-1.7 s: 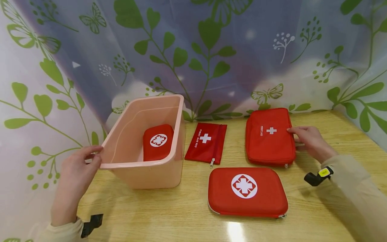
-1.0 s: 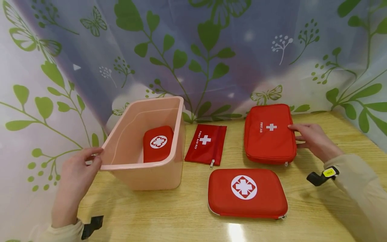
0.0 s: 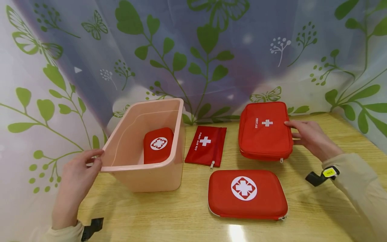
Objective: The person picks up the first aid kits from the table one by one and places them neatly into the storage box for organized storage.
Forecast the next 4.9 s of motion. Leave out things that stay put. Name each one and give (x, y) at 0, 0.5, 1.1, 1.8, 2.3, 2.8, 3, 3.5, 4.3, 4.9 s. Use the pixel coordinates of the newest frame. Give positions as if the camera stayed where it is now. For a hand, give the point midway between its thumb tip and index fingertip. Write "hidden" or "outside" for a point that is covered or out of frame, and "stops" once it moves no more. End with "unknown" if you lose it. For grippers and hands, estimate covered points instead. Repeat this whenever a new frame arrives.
red soft zippered first aid bag: (265, 130) (265, 131) (262, 124) (258, 120) (256, 120) (253, 116) (251, 115) (247, 111) (238, 107) (228, 105)
right hand: (278, 122) (278, 121) (276, 116) (273, 112) (271, 110) (269, 107) (267, 106) (264, 102) (255, 98) (246, 96)

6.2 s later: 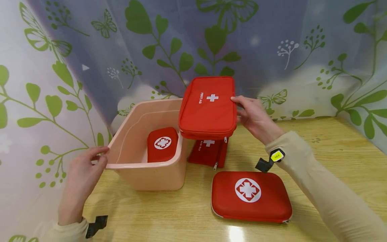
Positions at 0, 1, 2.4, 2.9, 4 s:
red soft zippered first aid bag: (208, 107) (191, 107) (167, 112) (159, 119) (160, 142)
right hand: (228, 99) (212, 99) (185, 103) (175, 106) (184, 115)

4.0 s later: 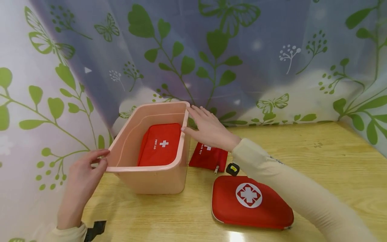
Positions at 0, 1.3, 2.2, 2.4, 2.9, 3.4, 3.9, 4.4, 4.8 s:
large red hard-shell first aid case: (252, 202) (252, 202) (252, 202) (252, 202) (253, 202) (252, 203) (256, 205) (259, 208) (261, 209)
right hand: (185, 118) (226, 129) (241, 155) (241, 166) (243, 177) (245, 180) (250, 183) (252, 183) (256, 180)

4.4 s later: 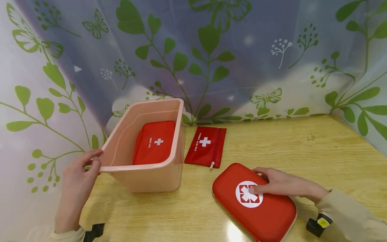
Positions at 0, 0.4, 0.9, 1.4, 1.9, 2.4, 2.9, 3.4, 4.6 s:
large red hard-shell first aid case: (254, 202) (255, 203) (255, 199) (254, 195) (255, 187) (258, 174) (258, 166) (258, 159) (256, 137)
right hand: (247, 178) (251, 175) (255, 172) (256, 168) (259, 162) (264, 153) (266, 147) (267, 141) (267, 124)

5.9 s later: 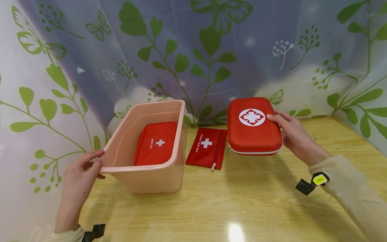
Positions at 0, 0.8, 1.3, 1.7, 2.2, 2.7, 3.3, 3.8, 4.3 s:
large red hard-shell first aid case: (254, 125) (252, 116) (249, 111) (245, 108) (237, 104) (227, 102) (216, 101) (208, 101) (198, 102)
right hand: (267, 112) (265, 104) (262, 100) (257, 96) (249, 94) (241, 93) (231, 91) (224, 91) (216, 91)

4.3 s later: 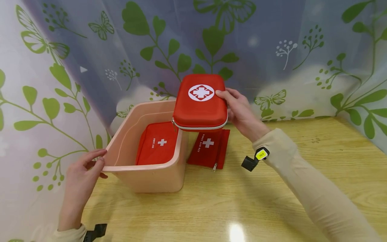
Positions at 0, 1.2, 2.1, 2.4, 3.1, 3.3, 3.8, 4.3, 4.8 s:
large red hard-shell first aid case: (200, 101) (181, 108) (169, 114) (166, 116) (153, 124) (149, 127) (158, 141) stops
right hand: (218, 91) (200, 97) (187, 101) (183, 102) (166, 107) (159, 110) (163, 116) (172, 122) (181, 120)

